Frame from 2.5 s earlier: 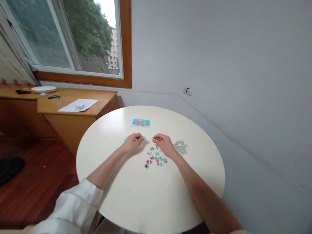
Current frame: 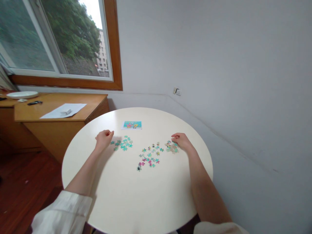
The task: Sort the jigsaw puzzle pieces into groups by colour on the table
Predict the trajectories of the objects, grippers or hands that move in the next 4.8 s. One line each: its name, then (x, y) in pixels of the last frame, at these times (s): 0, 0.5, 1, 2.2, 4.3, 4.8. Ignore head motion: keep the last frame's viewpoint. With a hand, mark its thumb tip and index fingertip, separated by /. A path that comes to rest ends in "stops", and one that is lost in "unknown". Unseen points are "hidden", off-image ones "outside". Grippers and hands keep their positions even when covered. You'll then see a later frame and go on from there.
turquoise jigsaw piece: (172, 137) (151, 136) (140, 143) (110, 149) stops
left hand: (113, 132)/(110, 138) (134, 135)/(135, 141) (140, 143)/(137, 148) (114, 150)/(105, 152) unknown
right hand: (171, 140)/(171, 138) (150, 138)/(152, 134) (144, 143)/(143, 142) (156, 136)/(154, 135) (175, 142)/(176, 142) (174, 139)/(173, 138)

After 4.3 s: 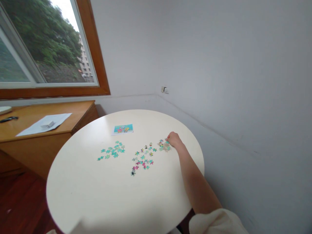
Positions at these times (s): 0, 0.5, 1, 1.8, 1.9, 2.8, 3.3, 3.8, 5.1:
pink and green jigsaw piece: (166, 139) (165, 136) (145, 141) stops
right hand: (166, 140)/(167, 140) (165, 138)/(164, 136) (145, 141)/(143, 142) (159, 137)/(158, 137) (161, 138)/(161, 139) stops

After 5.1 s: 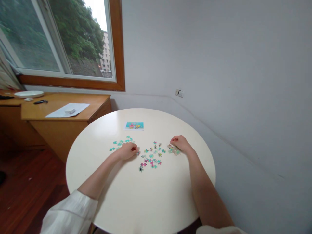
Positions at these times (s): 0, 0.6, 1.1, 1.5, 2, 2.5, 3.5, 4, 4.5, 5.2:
turquoise jigsaw piece: hidden (169, 146) (169, 144) (162, 139) (144, 144) (138, 143) (135, 142) (134, 142) hidden hidden
yellow and dark jigsaw piece: hidden hidden hidden hidden hidden hidden hidden (169, 146) (168, 145) (165, 140)
left hand: (138, 152)/(135, 155) (138, 153)/(132, 155) (138, 150)/(135, 155) (140, 148)/(138, 154) (145, 145)/(141, 151) (135, 142)/(134, 148) (136, 142)/(133, 146) (132, 139)/(131, 143) (134, 146)/(137, 144) (126, 142)/(129, 144)
right hand: (171, 143)/(171, 143) (169, 147)/(170, 147) (167, 145)/(171, 146) (162, 140)/(164, 140) (143, 149)/(146, 148) (152, 139)/(154, 139) (169, 134)/(168, 133) (170, 145)/(170, 146) (169, 148)/(169, 147) (165, 140)/(164, 140)

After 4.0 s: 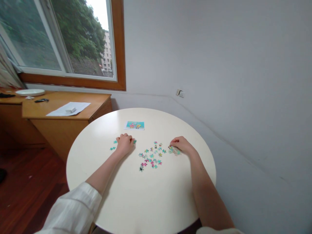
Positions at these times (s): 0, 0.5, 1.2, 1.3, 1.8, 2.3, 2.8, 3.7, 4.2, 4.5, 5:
yellow and dark jigsaw piece: (170, 146) (169, 145) (166, 140) (164, 140) (154, 141) (150, 143) stops
left hand: (133, 139)/(132, 143) (135, 145)/(138, 144) (127, 141)/(129, 143) (129, 141)/(131, 143) (140, 148)/(141, 150) stops
right hand: (170, 145)/(171, 146) (169, 148)/(169, 147) (166, 140)/(164, 140) (164, 140)/(162, 140) (155, 140)/(152, 140) (150, 143)/(147, 141) (169, 140)/(167, 140) (169, 145)/(169, 145) (169, 145)/(167, 145) (167, 144)/(166, 145) (165, 146)/(165, 146)

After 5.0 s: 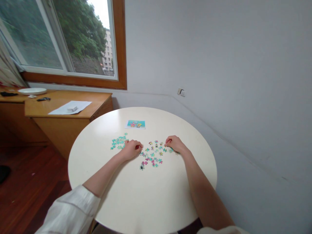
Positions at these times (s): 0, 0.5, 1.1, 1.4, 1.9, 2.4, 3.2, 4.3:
turquoise jigsaw piece: hidden hidden hidden hidden (170, 148) (168, 148) (168, 148) (137, 139)
left hand: (141, 148)/(142, 150) (140, 148)/(141, 150) (140, 148)/(141, 151) (141, 148)/(141, 151) (140, 148)/(141, 151) (140, 148)/(141, 151) (140, 148)/(141, 152) (135, 138)/(134, 142)
right hand: (165, 145)/(166, 145) (173, 153)/(169, 149) (171, 152)/(169, 150) (170, 152)/(168, 150) (169, 152)/(167, 150) (168, 152)/(168, 150) (168, 152)/(169, 149) (149, 143)/(148, 144)

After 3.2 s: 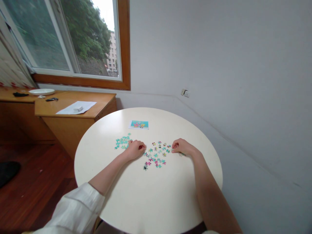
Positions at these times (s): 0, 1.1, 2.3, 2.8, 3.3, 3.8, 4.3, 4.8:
turquoise jigsaw piece: (172, 149) (141, 139) hidden hidden hidden hidden hidden hidden
turquoise jigsaw piece: hidden hidden hidden (182, 147) (183, 146) (178, 139) (158, 141) (150, 146)
left hand: (144, 148)/(145, 152) (139, 138)/(138, 142) (133, 137)/(131, 141) (135, 139)/(132, 143) (136, 139)/(134, 143) (136, 140)/(134, 143) (147, 143)/(148, 144) (149, 145)/(148, 147)
right hand: (172, 153)/(173, 150) (153, 144)/(152, 144) (182, 142)/(181, 143) (182, 148)/(183, 147) (181, 147)/(184, 145) (177, 138)/(178, 138) (158, 141)/(159, 141) (151, 145)/(151, 145)

